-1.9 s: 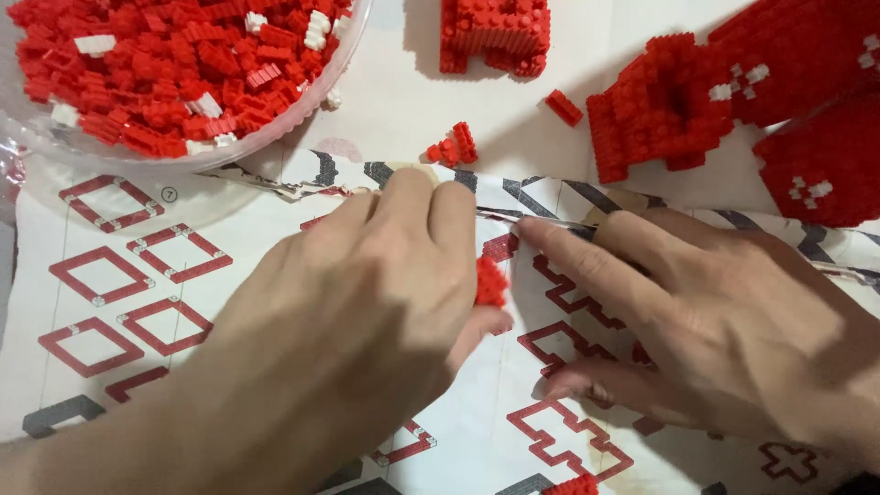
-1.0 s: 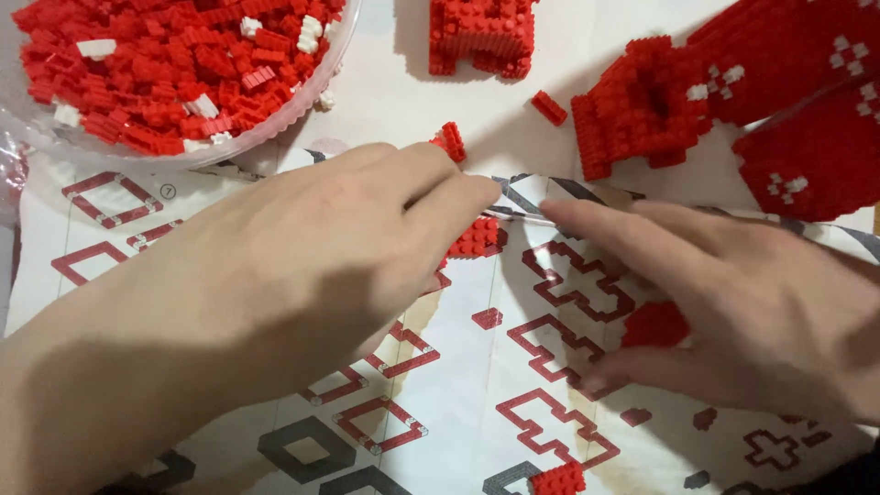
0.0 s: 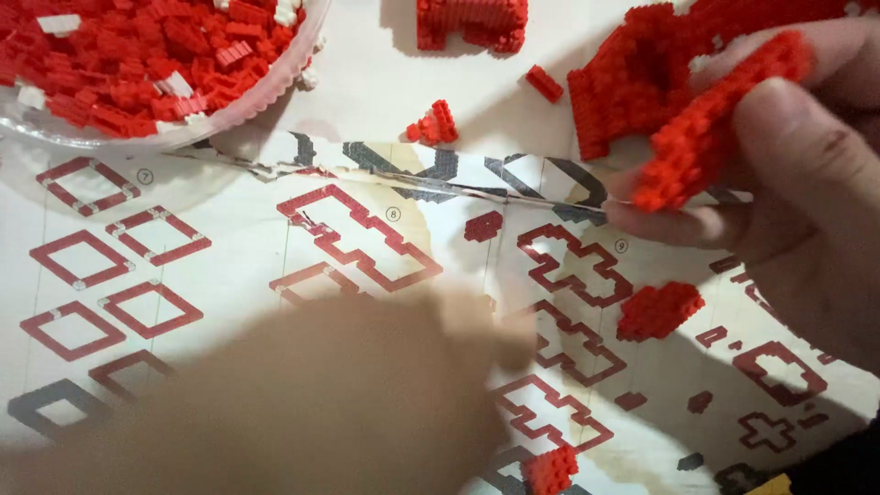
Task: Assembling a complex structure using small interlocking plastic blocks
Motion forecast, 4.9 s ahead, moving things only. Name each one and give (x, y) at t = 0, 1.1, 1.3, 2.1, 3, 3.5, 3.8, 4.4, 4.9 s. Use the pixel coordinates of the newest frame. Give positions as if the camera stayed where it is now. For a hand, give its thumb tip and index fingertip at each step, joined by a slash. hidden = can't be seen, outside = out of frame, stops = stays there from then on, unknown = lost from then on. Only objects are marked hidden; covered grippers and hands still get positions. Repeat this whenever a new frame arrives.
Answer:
long red block plate: (718, 121) (700, 122) (661, 142) (631, 172) (641, 159) stops
small square red block piece: (550, 470) (499, 199) (529, 212) (563, 266) (536, 232) (526, 194) (510, 176) (498, 217) (522, 215)
left hand: (471, 378)/(456, 331) (484, 239)/(504, 175) (487, 231)/(528, 177) (532, 288)/(567, 234) (527, 274)/(559, 201) (502, 240)/(549, 164) (485, 214)/(525, 132) (474, 243)/(494, 196) (512, 260)/(511, 181)
right hand: (775, 100)/(706, 89) (721, 126)/(686, 72) (688, 148)/(656, 92) (658, 184)/(635, 110) (666, 159)/(644, 94) stops

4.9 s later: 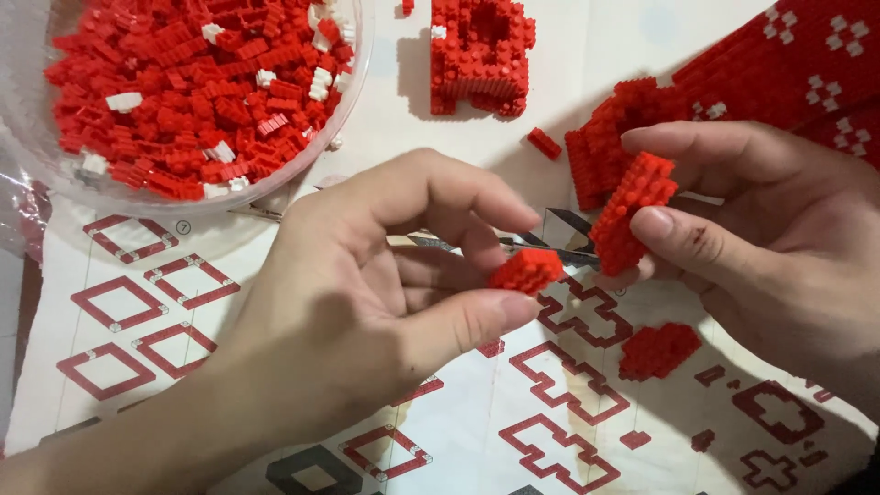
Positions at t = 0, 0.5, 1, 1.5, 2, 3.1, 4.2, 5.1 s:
long red block plate: (631, 213) (631, 209) (628, 208) (625, 228) (634, 221) (624, 258) (639, 268) (627, 231)
small square red block piece: (527, 271) (520, 258) (531, 265) (530, 263) (518, 241) (499, 214) (498, 223) (488, 204)
left hand: (518, 312)/(516, 240) (497, 282)/(520, 244) (507, 283)/(519, 246) (506, 280)/(524, 235) (497, 261)/(512, 218) (480, 240)/(491, 200) (484, 242)/(486, 209) (465, 220)/(471, 178)
right hand: (656, 212)/(635, 147) (655, 208)/(634, 133) (661, 219)/(632, 140) (660, 262)/(626, 150) (658, 243)/(630, 146) (646, 268)/(638, 209) (675, 294)/(655, 227) (650, 247)/(636, 176)

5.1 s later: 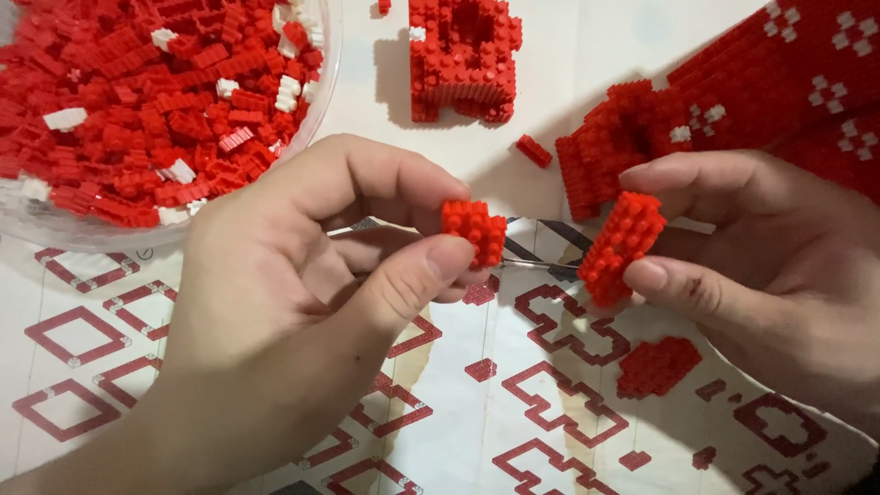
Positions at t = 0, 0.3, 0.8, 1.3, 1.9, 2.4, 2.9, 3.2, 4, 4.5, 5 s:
long red block plate: (622, 247) (630, 238) (647, 230) (623, 256) (638, 240) (673, 300) (601, 305) (596, 309) (575, 249) (789, 96) (743, 68)
small square red block piece: (473, 232) (471, 233) (471, 233) (471, 236) (472, 236) (459, 247) (451, 250) (454, 250) (425, 247) (556, 102) (521, 109)
left hand: (448, 252)/(454, 203) (445, 258)/(451, 204) (445, 258)/(451, 204) (447, 258)/(453, 209) (446, 265)/(453, 212) (442, 266)/(448, 221) (435, 268)/(441, 222) (436, 261)/(442, 218) (409, 269)/(408, 233) (537, 115)/(512, 83) (497, 118)/(481, 77)
right hand: (646, 265)/(631, 189) (654, 288)/(633, 177) (673, 245)/(651, 168) (645, 278)/(627, 187) (672, 270)/(651, 178) (706, 309)/(710, 246) (686, 310)/(661, 241) (608, 342)/(607, 253) (557, 280)/(571, 235) (805, 113)/(813, 38) (718, 108)/(725, 15)

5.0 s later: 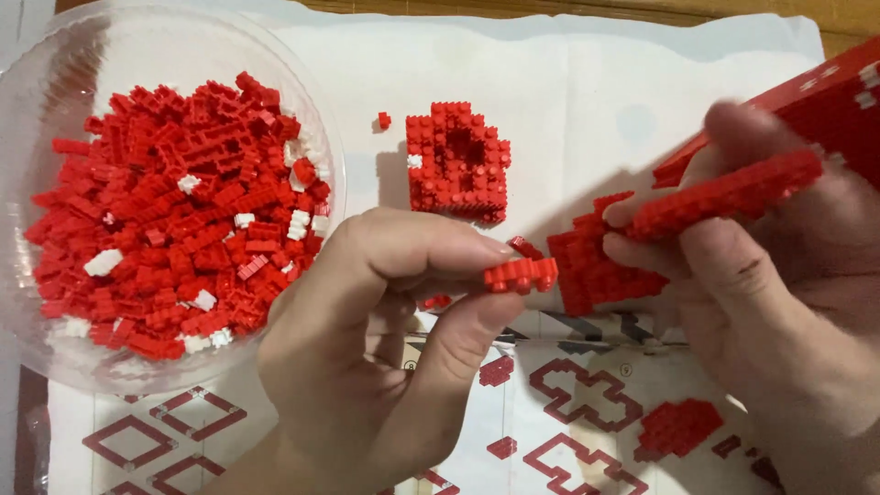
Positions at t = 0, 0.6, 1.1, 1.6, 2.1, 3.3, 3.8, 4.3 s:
long red block plate: (725, 195) (693, 172) (672, 252) (655, 316) (657, 265) (706, 204) (714, 157) (697, 184)
small square red block piece: (520, 275) (590, 372) (564, 337) (521, 275) (529, 283) stops
left hand: (499, 284)/(481, 246) (560, 400)/(581, 321) (528, 352)/(538, 347) (509, 300)/(505, 246) (517, 303)/(520, 253) (501, 295)/(500, 238) (499, 299)/(503, 239) (510, 295)/(511, 232)
right hand: (706, 221)/(704, 131) (721, 197)/(703, 121) (705, 279)/(702, 174) (691, 342)/(688, 252) (692, 291)/(706, 186) (718, 236)/(690, 172) (743, 185)/(722, 122) (725, 213)/(738, 101)

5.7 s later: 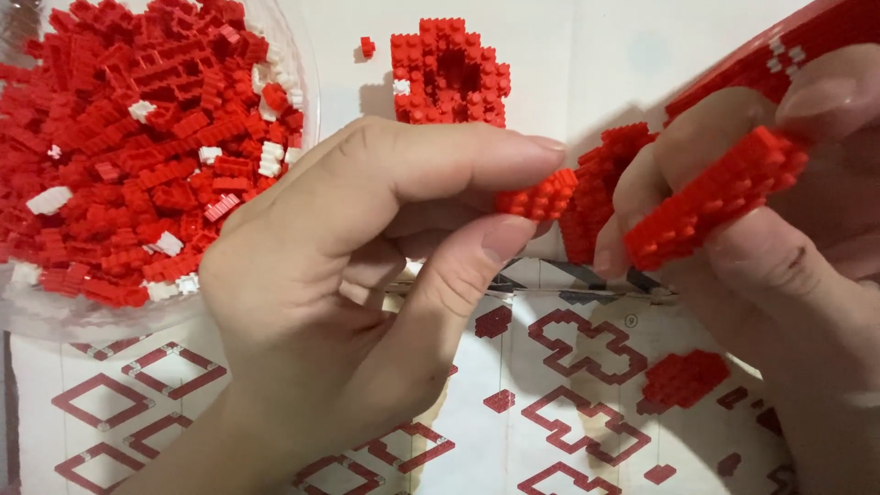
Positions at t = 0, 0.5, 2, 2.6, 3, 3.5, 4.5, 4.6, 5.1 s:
long red block plate: (715, 198) (712, 205) (611, 270) (780, 217) (766, 115) (734, 109) stops
small square red block piece: (536, 197) (539, 196) (572, 250) (584, 254) (597, 261) (569, 273) (565, 282) stops
left hand: (509, 212)/(517, 149) (516, 210)/(517, 153) (534, 276)/(566, 215) (540, 271)/(565, 197) (547, 298)/(582, 207) (546, 309)/(579, 217) (546, 304)/(560, 221) (546, 307)/(560, 224) (546, 307)/(570, 218)
right hand: (721, 233)/(773, 157) (706, 236)/(767, 161) (627, 286)/(642, 201) (745, 205)/(761, 147) (804, 125)/(758, 124) (785, 115)/(738, 123) stops

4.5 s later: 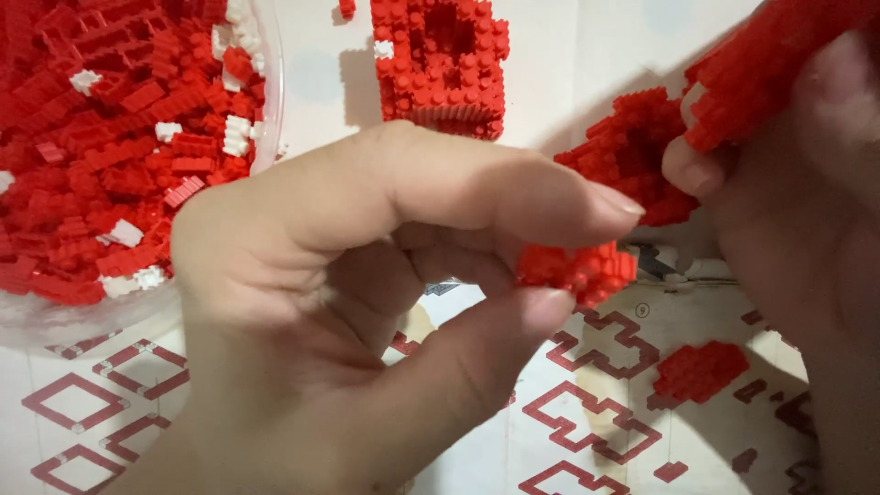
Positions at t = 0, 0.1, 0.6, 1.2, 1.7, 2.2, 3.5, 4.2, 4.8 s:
long red block plate: (763, 71) (766, 70) (764, 64) (764, 57) (770, 65) (760, 63) (702, 136) (706, 130) (690, 175)
small square red block piece: (576, 269) (577, 269) (572, 265) (571, 266) (583, 291) (565, 279) (535, 224) (543, 225) (531, 230)
left hand: (553, 296)/(571, 196) (553, 300)/(571, 200) (553, 300)/(583, 192) (536, 316)/(596, 185) (529, 321)/(608, 220) (518, 314)/(579, 208) (502, 259)/(528, 135) (509, 260)/(536, 140) (497, 271)/(518, 149)
right hand: (838, 73)/(783, 85) (834, 75)/(778, 87) (831, 73)/(776, 86) (816, 77)/(771, 73) (828, 77)/(781, 86) (784, 102)/(760, 32) (710, 190)/(729, 51) (725, 171)/outside (785, 139)/(723, 45)

